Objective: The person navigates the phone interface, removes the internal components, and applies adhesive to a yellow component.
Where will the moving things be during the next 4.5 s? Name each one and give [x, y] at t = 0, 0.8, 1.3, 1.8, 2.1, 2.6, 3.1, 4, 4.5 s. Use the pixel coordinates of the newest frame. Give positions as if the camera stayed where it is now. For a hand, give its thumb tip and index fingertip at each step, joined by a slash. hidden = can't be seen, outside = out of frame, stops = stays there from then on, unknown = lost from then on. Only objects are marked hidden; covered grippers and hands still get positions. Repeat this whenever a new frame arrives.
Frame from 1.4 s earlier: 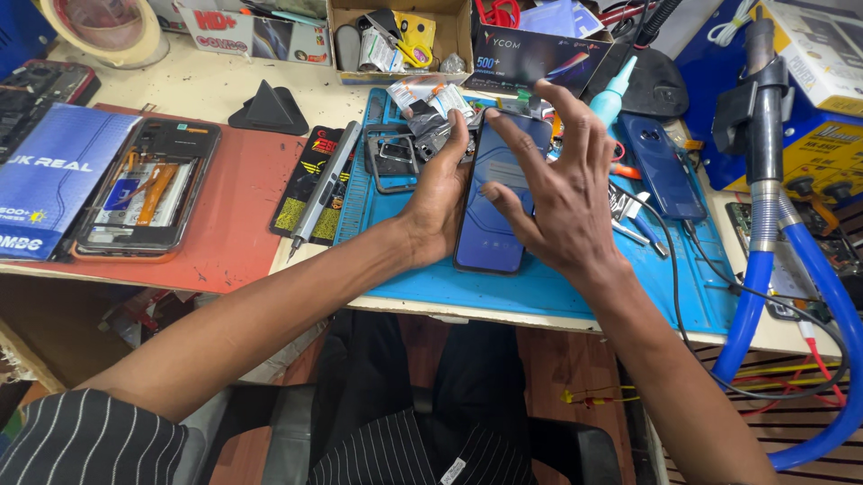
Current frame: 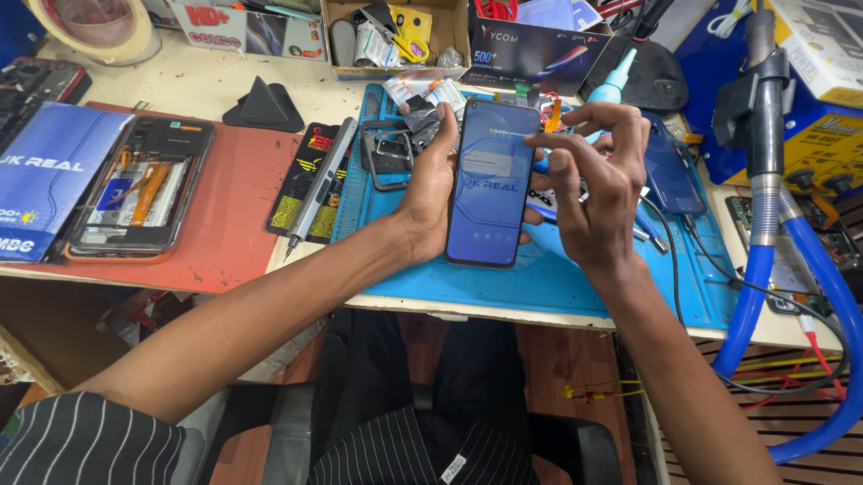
phone chassis with grey metal frame: [491, 183] [487, 169] [478, 178] [475, 180] [473, 179] [473, 178] [474, 166] [493, 173] [495, 178]
phone display panel with yellow back: [491, 183] [487, 169] [478, 178] [474, 180] [472, 179] [472, 178] [474, 166] [493, 173] [495, 178]
left hand: [436, 103]/[534, 147] [494, 134]/[507, 142] [484, 127]/[493, 135] [474, 116]/[494, 148] [470, 118]/[487, 147] [474, 117]/[490, 144] [473, 110]/[485, 128] [501, 118]/[505, 133] [412, 91]/[511, 107]
right hand: [552, 149]/[531, 139] [515, 165]/[525, 142] [495, 190]/[508, 153] [521, 164]/[510, 163] [513, 167]/[504, 166] [512, 167]/[504, 169] [519, 157]/[508, 160] [538, 136]/[537, 155] [543, 145]/[532, 156]

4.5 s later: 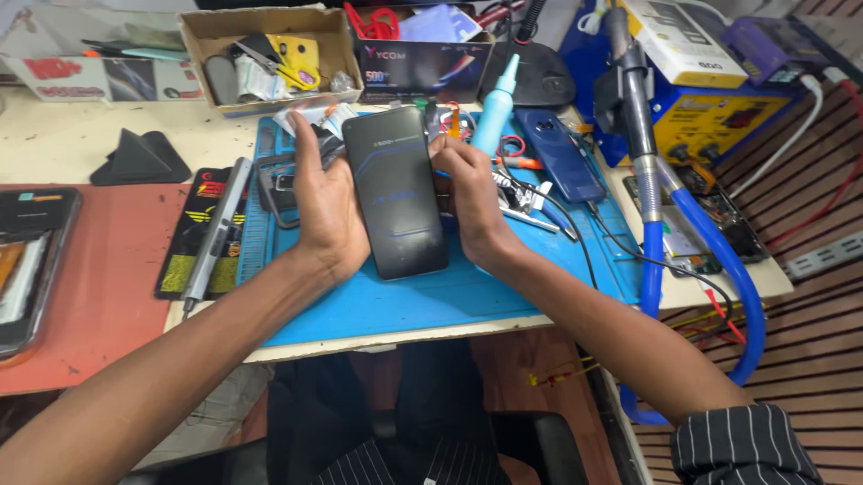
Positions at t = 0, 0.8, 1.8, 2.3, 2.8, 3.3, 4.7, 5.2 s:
phone chassis with grey metal frame: [395, 193] [407, 181] [387, 187] [391, 187] [388, 187] [392, 183] [388, 194] [380, 180]
left hand: [286, 118]/[397, 121] [394, 161]/[376, 120] [394, 204]/[418, 160] [399, 205]/[412, 161] [399, 206]/[415, 161] [403, 200]/[411, 158] [404, 175]/[431, 164] [336, 132]/[402, 141]
right hand: [436, 154]/[428, 166] [414, 160]/[434, 160] [411, 174]/[412, 152] [418, 174]/[422, 156] [415, 177]/[428, 163] [400, 167]/[402, 149] [406, 169]/[405, 149] [371, 216]/[396, 207]

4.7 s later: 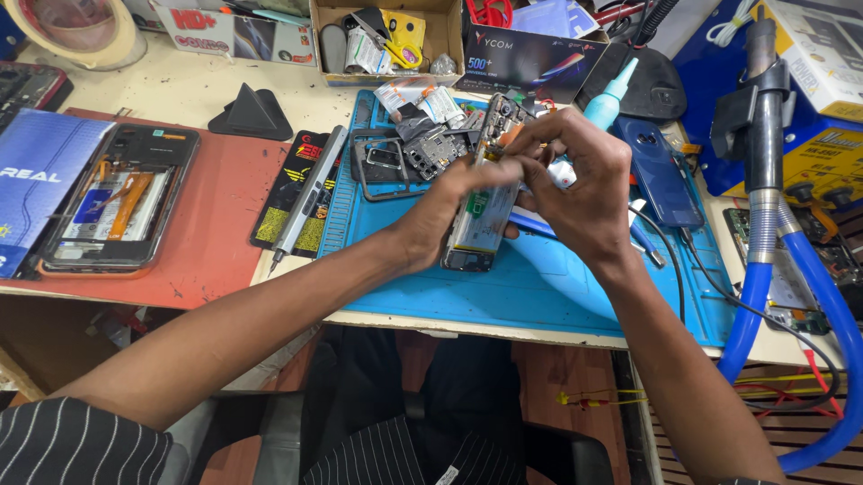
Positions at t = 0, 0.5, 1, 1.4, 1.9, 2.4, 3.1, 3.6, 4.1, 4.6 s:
phone chassis with grey metal frame: [485, 185] [476, 169] [477, 174] [466, 165] [450, 152] [479, 181] [478, 173] [460, 155] [462, 145] [507, 91]
silver phone battery: [481, 212] [470, 197] [483, 202] [535, 162] [526, 153] [516, 180] stops
left hand: [510, 168]/[534, 161] [446, 115]/[505, 133] [445, 115]/[513, 153] [421, 99]/[503, 126] [390, 95]/[481, 96] [446, 113]/[516, 144] [446, 106]/[510, 135] [415, 94]/[486, 112] stops
right hand: [510, 162]/[516, 141] [465, 204]/[491, 199] [496, 196]/[503, 202] [593, 130]/[589, 147] [541, 149]/[570, 102] [537, 143]/[523, 118] [492, 182]/[496, 166] [490, 180]/[497, 169] [451, 217]/[493, 106] [507, 167]/[542, 90]

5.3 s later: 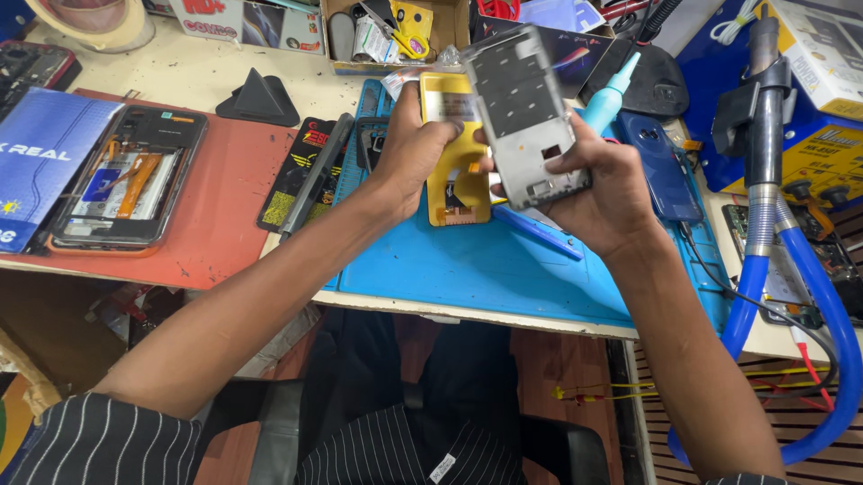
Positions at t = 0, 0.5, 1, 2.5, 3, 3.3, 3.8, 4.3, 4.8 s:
phone chassis with grey metal frame: [526, 117] [488, 151] [485, 161] [474, 240] [469, 263] [473, 266] [443, 284] stops
phone display panel with yellow back: [454, 150] [450, 188] [454, 200] [478, 230] stops
black and white glue tube: [617, 200] [617, 200] [617, 200] [617, 200] [617, 200] [617, 200] [617, 200] [551, 162] [543, 146]
left hand: [455, 124]/[449, 95] [447, 95]/[461, 80] [469, 110]/[463, 69] [452, 63]/[491, 95] [477, 68]/[512, 92] [500, 100]/[528, 113] [507, 122]/[518, 127] [507, 130]/[516, 122] [534, 178]/[534, 101]
right hand: [558, 173]/[518, 99] [547, 160]/[488, 117] [528, 155]/[483, 135] [499, 224]/[469, 210] [481, 244]/[460, 215] [485, 245]/[476, 221] [448, 258]/[446, 229] [547, 175]/[546, 146] [531, 126]/[534, 86]

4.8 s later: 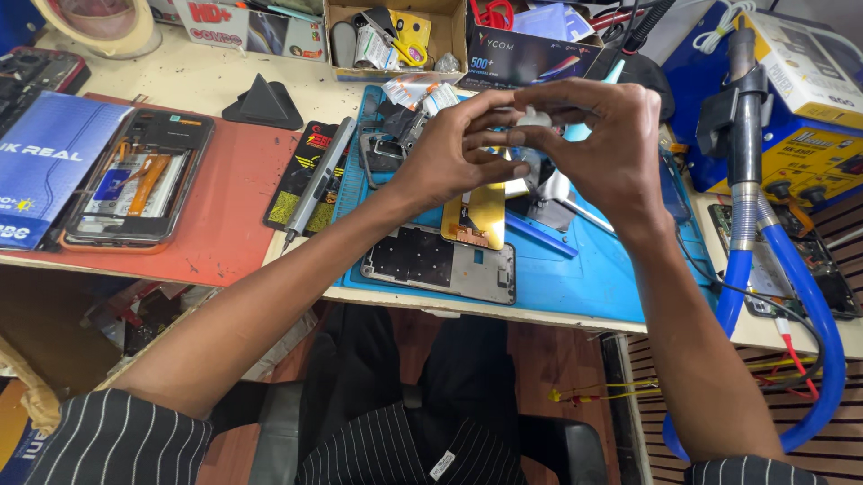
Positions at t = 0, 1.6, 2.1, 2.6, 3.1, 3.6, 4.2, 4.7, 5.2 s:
black and white glue tube: [531, 141] [548, 210] [521, 142] [480, 77] [484, 150] [496, 177] [485, 171] [472, 165] [476, 171]
blue-handled tool: hidden [538, 190] [552, 179] [563, 171] [574, 187] [574, 187] [574, 187] hidden hidden
left hand: [525, 174]/[524, 103] [536, 225]/[573, 164] [519, 165]/[537, 92] [474, 104]/[490, 42] [495, 106]/[524, 116] [521, 132]/[550, 146] [516, 131]/[525, 125] [498, 114]/[494, 136] [475, 83]/[509, 133]
right hand: [521, 125]/[523, 88] outside [535, 192]/[524, 177] [566, 203]/[576, 184] [589, 167]/[590, 151] [645, 343]/[621, 291] [540, 131]/[539, 109] [515, 121]/[514, 111] [528, 127]/[533, 124]

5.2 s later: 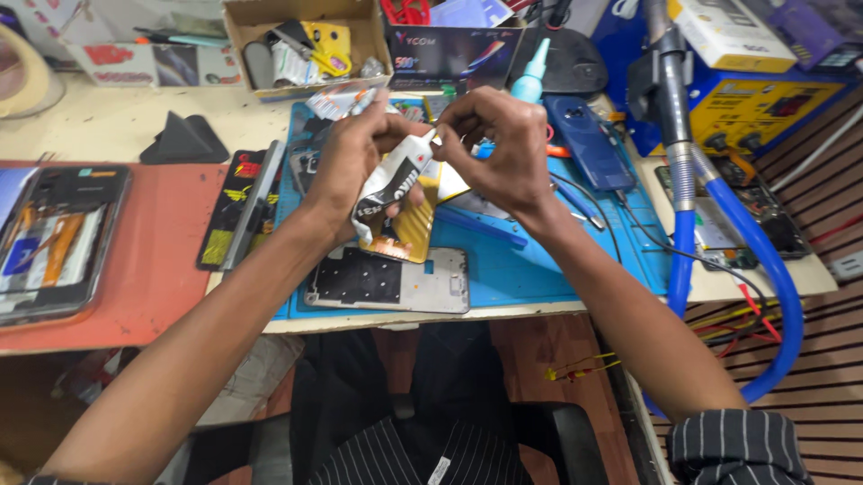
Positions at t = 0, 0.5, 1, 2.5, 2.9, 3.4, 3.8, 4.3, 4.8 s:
left hand: [377, 93]/[428, 137] [352, 75]/[427, 133] [366, 77]/[427, 141] [418, 123]/[428, 146] [421, 123]/[434, 146] [427, 134]/[443, 143] [424, 133]/[445, 140] [424, 131]/[451, 135] [431, 152]/[441, 130]
right hand: [443, 128]/[447, 125] [443, 132]/[452, 122] [445, 143]/[444, 127] [453, 138]/[449, 122] [459, 131]/[455, 124] [458, 128]/[461, 129] [456, 128]/[460, 128] [459, 121]/[461, 125] [482, 99]/[484, 127]

